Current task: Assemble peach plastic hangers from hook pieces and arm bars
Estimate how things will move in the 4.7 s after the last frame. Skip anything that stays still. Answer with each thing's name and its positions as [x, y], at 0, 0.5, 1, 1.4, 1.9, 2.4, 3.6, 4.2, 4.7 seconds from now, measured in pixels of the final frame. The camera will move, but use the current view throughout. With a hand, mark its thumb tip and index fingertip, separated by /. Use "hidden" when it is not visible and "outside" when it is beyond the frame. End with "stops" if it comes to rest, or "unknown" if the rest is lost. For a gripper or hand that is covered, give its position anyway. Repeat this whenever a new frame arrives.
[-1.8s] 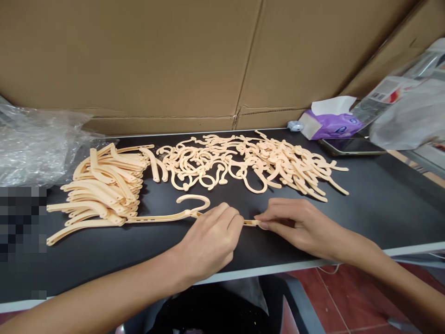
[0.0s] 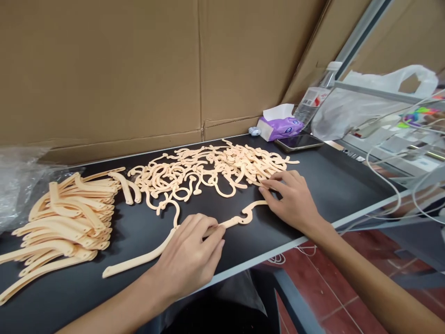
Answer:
peach plastic folding hanger: [175, 229] [176, 229] [178, 230] [186, 239] [200, 232] [209, 218] [207, 207] [213, 215] [218, 211]
peach hanger end piece: [253, 205] [253, 205] [249, 205] [242, 210] [252, 199] [259, 195] [258, 192] [270, 199] [275, 190]
peach hanger end piece: hidden [272, 185] [264, 179] [180, 198] [154, 209] [179, 242] [181, 236] [178, 236] [176, 225]
left hand: [219, 240]/[226, 232] [220, 240]/[226, 232] [224, 243]/[226, 232] [182, 201]/[194, 208] [154, 207]/[152, 223] [174, 244]/[178, 244] [172, 233]/[178, 237] [170, 232]/[177, 237] [174, 227]/[173, 226]
right hand: [263, 187]/[261, 184] [265, 188]/[267, 183] [273, 185]/[270, 184] [198, 223]/[181, 226] [208, 234]/[194, 235] [217, 223]/[202, 210] [203, 223]/[209, 209] [197, 229]/[204, 226] [211, 213]/[211, 219]

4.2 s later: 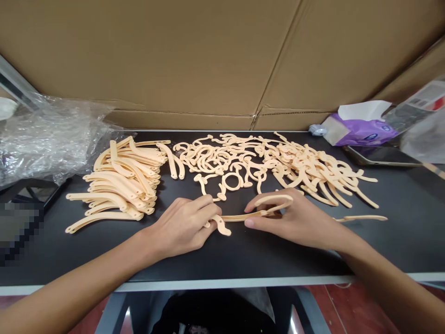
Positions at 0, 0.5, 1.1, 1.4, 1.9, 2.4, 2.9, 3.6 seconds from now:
peach plastic folding hanger: [265, 212] [269, 210] [272, 203] stops
peach hanger end piece: [363, 218] [368, 208] [376, 199] [363, 195] [366, 196] [364, 194] stops
peach hanger end piece: [218, 222] [219, 210] [215, 207] [215, 208] [212, 209] [212, 207] [210, 210] [211, 213]
left hand: [212, 216]/[216, 222] [216, 212]/[215, 210] [213, 208]/[218, 206] [211, 208]/[217, 208] [213, 208]/[218, 208] [213, 207]/[218, 213] [210, 209]/[219, 215] [212, 212]/[219, 218]
right hand: [245, 222]/[247, 220] [259, 209]/[257, 215] [257, 199]/[263, 210] stops

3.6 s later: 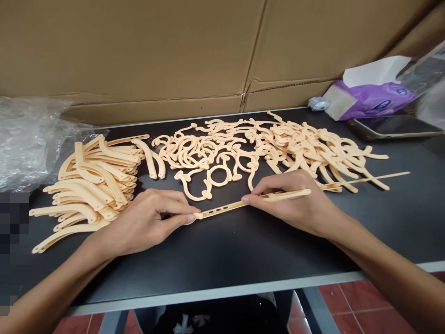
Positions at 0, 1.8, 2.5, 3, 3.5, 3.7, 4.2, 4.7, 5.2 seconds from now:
peach plastic folding hanger: [264, 198] [270, 198] [267, 194] [260, 191] [237, 150] [213, 129] [247, 168] [314, 111] [252, 169]
peach hanger end piece: [375, 178] [386, 189] [396, 198] [371, 215] [403, 135] [425, 108] hidden hidden hidden
peach hanger end piece: [194, 216] hidden [195, 207] [121, 221] hidden hidden hidden hidden hidden
right hand: [247, 197]/[254, 207] [248, 200]/[264, 211] [247, 191]/[260, 201] [242, 202]/[248, 197] [350, 147]/[338, 137] [381, 139]/[343, 118] [321, 162]/[276, 149] [300, 151]/[299, 160] [268, 184]/[272, 188]

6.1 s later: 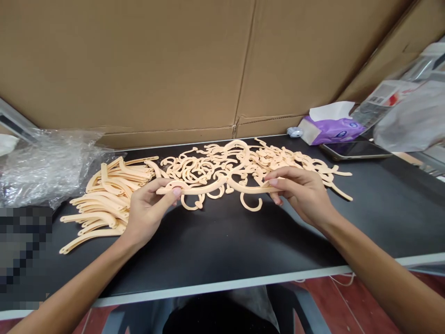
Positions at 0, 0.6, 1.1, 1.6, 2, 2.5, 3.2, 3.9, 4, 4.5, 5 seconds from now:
peach plastic folding hanger: [227, 177] [231, 267] [209, 238] [218, 238] [223, 242] [290, 236] [316, 215] [325, 213] [324, 215] [333, 214] [333, 214]
peach plastic hook piece: [247, 207] [247, 207] [247, 207] [247, 207] [247, 207] [247, 207] [247, 207] [247, 207] [247, 207] [240, 205] [239, 192]
left hand: [181, 191]/[180, 189] [212, 216]/[210, 219] [214, 227]/[211, 207] [213, 255]/[224, 215] [211, 253]/[223, 219] [210, 245]/[222, 225] [210, 244]/[220, 230] unknown
right hand: [269, 181]/[268, 182] [242, 222]/[238, 216] [231, 237]/[236, 227] [232, 255]/[227, 217] [234, 261]/[230, 232] [300, 250]/[305, 236] [314, 230]/[325, 226] [320, 221]/[331, 222] [318, 217]/[330, 221] [233, 200]/[238, 201] [241, 196]/[256, 201]

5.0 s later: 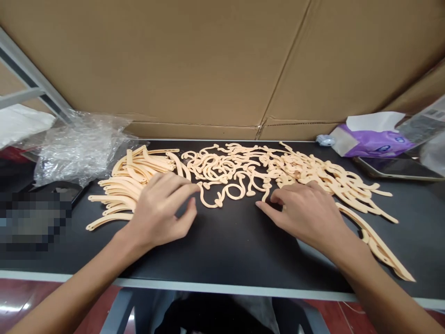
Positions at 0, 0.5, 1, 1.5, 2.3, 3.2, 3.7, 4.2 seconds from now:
peach plastic hook piece: [266, 195] [268, 192] [281, 191] [268, 210] [278, 203] [257, 208] [252, 208] [246, 212]
peach plastic arm bar: hidden [134, 177] [139, 171] [219, 223] [215, 208] [211, 221] [214, 217] [214, 217]
left hand: [194, 201]/[204, 196] [154, 194]/[165, 186] [158, 169]/[164, 149] [203, 222]/[197, 227] [234, 216]/[228, 218] [229, 225]/[229, 231] [234, 224]/[228, 232] [238, 225]/[229, 230]
right hand: [261, 199]/[277, 206] [273, 195]/[278, 206] [283, 189]/[284, 199] [268, 193]/[263, 200] [268, 181]/[268, 191] [250, 219]/[250, 220] [247, 219]/[248, 223] [247, 217]/[247, 226]

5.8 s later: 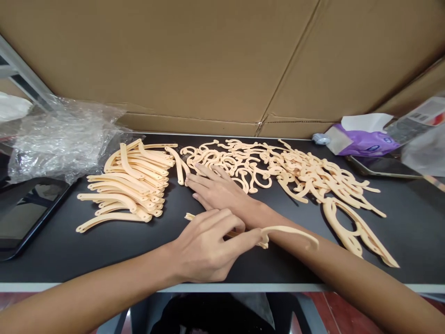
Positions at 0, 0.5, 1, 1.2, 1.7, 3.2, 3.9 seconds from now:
peach plastic hook piece: [292, 231] [303, 254] [299, 244] [277, 212] [253, 195] [239, 219] [244, 229]
peach plastic arm bar: [228, 232] [230, 237] [228, 233] [218, 223] [208, 219] [213, 213] [207, 214]
peach plastic arm bar: [186, 170] [198, 190] [202, 181] [236, 162] [279, 207] [271, 209] [274, 206]
peach plastic arm bar: [178, 162] [187, 183] [180, 198] [185, 193] stops
left hand: [239, 237]/[262, 238] [244, 244]/[267, 244] [244, 241]/[262, 241] [237, 229]/[253, 224] [233, 221]/[236, 218] [235, 219]/[244, 217] [227, 219]/[236, 217]
right hand: [196, 192]/[186, 185] [204, 211]/[195, 207] [200, 180]/[188, 180] [235, 168]/[222, 162] [262, 217]/[258, 218] [259, 211]/[253, 214] [260, 209]/[252, 210]

